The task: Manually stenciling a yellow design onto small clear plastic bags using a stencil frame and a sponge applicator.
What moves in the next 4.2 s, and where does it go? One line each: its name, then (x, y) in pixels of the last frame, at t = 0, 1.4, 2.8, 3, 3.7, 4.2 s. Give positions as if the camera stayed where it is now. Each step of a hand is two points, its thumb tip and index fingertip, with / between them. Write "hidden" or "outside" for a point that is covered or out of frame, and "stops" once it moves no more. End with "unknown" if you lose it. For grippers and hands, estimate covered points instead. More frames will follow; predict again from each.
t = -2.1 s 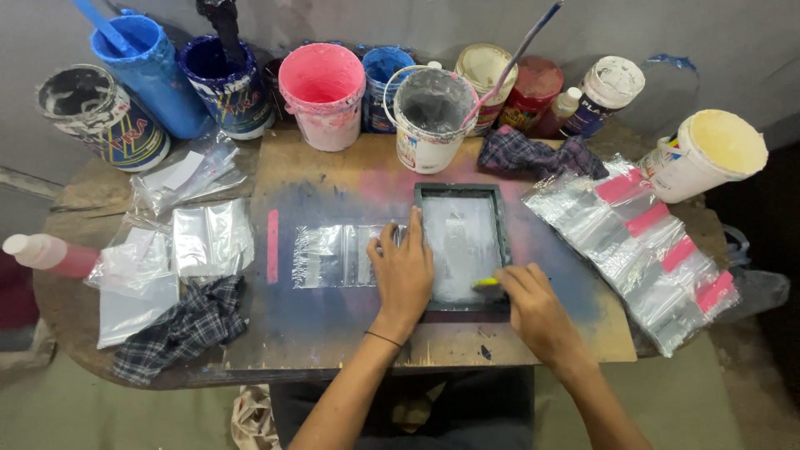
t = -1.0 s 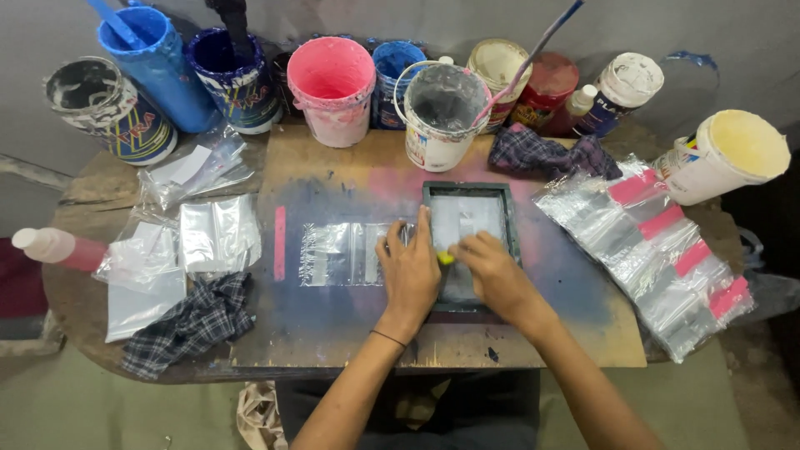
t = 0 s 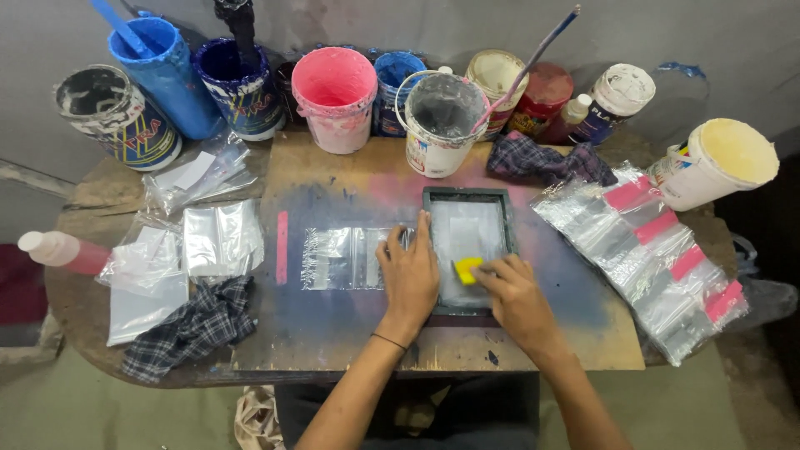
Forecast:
small yellow squeegee applicator: (468, 270) (485, 254) (449, 291) (454, 304) (460, 230) (477, 272)
right hand: (488, 280)/(472, 279) (503, 263)/(485, 260) (466, 295)/(448, 292) (474, 300)/(457, 302) (476, 237)/(464, 233) (492, 278)/(476, 275)

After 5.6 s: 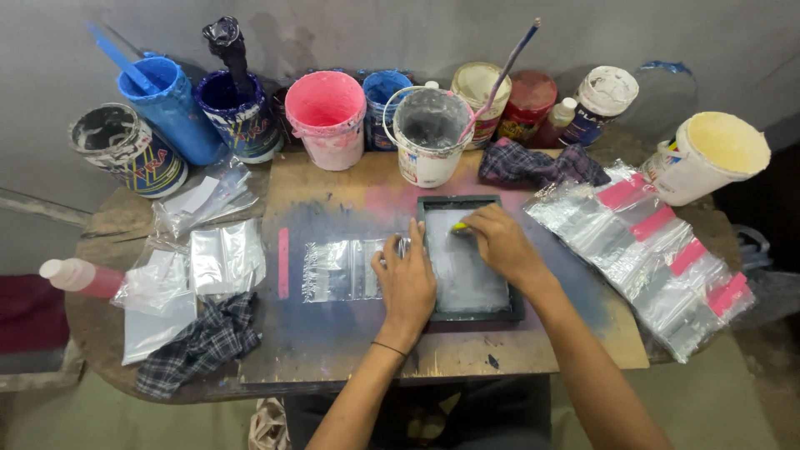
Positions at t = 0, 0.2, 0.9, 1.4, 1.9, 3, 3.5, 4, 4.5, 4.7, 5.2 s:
small yellow squeegee applicator: (460, 228) (461, 257) (471, 206) (477, 246) (489, 285) (449, 289) (459, 212) (457, 248) (470, 285) (467, 235) (473, 288)
right hand: (471, 224)/(462, 228) (478, 263)/(463, 264) (477, 209)/(473, 206) (500, 249)/(483, 252) (510, 287)/(492, 280) (466, 292)/(447, 291) (472, 209)/(462, 207) (481, 246)/(462, 251) (485, 280)/(470, 281) (481, 234)/(469, 231) (496, 297)/(476, 293)

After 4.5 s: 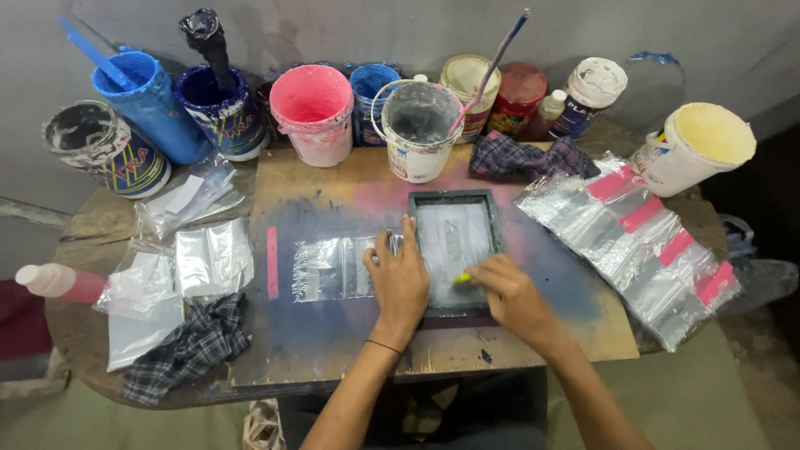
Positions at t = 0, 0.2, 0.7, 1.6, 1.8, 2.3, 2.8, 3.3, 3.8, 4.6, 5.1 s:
small yellow squeegee applicator: (462, 280) (459, 230) (466, 283) (470, 239) (479, 280) (458, 238) (461, 259) (426, 217) (452, 287) (454, 257) (464, 253)
right hand: (478, 275)/(463, 276) (473, 228)/(461, 225) (489, 291)/(469, 287) (494, 244)/(475, 244) (500, 290)/(482, 281) (475, 249)/(462, 244) (476, 263)/(466, 261) (446, 219)/(430, 218) (477, 288)/(452, 286) (474, 257)/(458, 251) (480, 254)/(469, 247)

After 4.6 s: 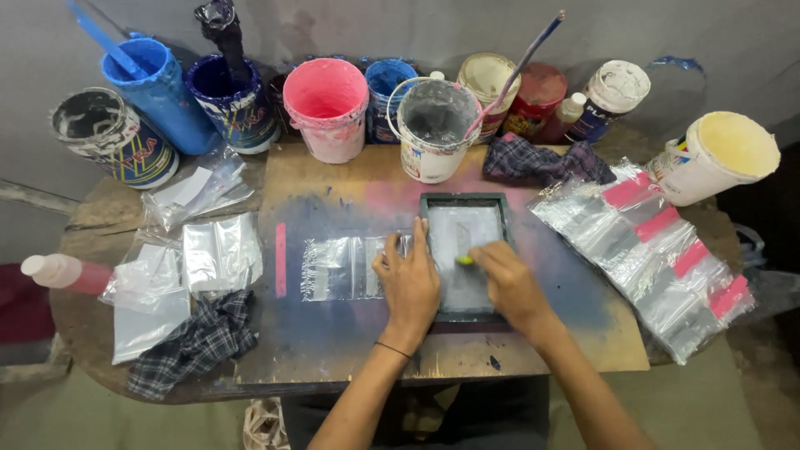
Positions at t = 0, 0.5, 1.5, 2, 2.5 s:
small yellow squeegee applicator: (464, 261) (475, 257) (462, 205) stops
left hand: (420, 253)/(418, 219) (420, 252)/(419, 217) (387, 245)/(391, 211) (400, 263)/(402, 248) (398, 262)/(403, 251)
right hand: (485, 261)/(468, 255) (491, 259)/(480, 251) (503, 229)/(510, 214) (497, 243)/(510, 223) (499, 243)/(508, 225)

